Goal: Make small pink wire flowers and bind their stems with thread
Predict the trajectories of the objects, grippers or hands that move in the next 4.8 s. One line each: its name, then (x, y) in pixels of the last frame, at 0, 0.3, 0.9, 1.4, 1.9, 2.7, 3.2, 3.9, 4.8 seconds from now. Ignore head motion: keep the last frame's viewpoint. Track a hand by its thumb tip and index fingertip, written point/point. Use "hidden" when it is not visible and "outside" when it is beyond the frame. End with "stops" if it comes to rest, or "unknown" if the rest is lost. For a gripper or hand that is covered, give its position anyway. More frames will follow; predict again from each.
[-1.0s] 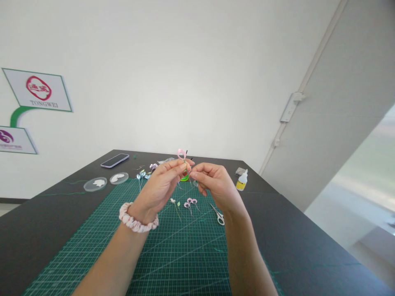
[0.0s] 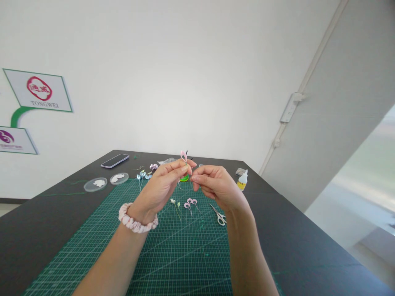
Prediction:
left hand: (190, 166)/(192, 177) (190, 167)/(193, 176) (192, 168)/(194, 178) (191, 167)/(196, 176) (192, 166)/(188, 168) (191, 167)/(189, 173) (190, 168)/(187, 174) (193, 169)/(190, 176) (192, 167)/(190, 176)
right hand: (189, 176)/(192, 182) (187, 178)/(188, 187) (187, 176)/(194, 182) (185, 178)/(193, 184) (184, 169)/(188, 176) (189, 172)/(190, 178) stops

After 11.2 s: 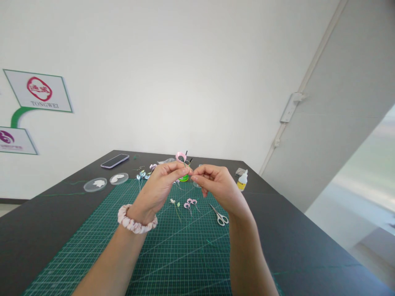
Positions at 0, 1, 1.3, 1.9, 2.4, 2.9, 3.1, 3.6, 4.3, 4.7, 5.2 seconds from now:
pink wire flower with thread-wrapped stem: (181, 158) (184, 156) (184, 156) (184, 156) (185, 156) (187, 152) (185, 152) (184, 154) stops
left hand: (191, 170)/(192, 177) (190, 167)/(193, 176) (191, 167)/(193, 177) (190, 168)/(192, 178) (191, 168)/(193, 179) (193, 168)/(190, 170) (191, 167)/(189, 170) (190, 167)/(187, 173) stops

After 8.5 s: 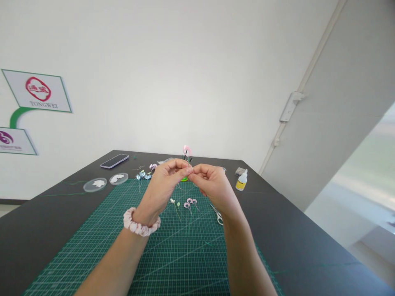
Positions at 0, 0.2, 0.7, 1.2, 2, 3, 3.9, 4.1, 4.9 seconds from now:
left hand: (193, 168)/(190, 170) (193, 168)/(189, 173) (192, 169)/(188, 177) (192, 171)/(188, 179) (192, 170)/(189, 179) (191, 169)/(192, 176) (190, 169)/(190, 180) (191, 168)/(191, 180) (193, 169)/(193, 166)

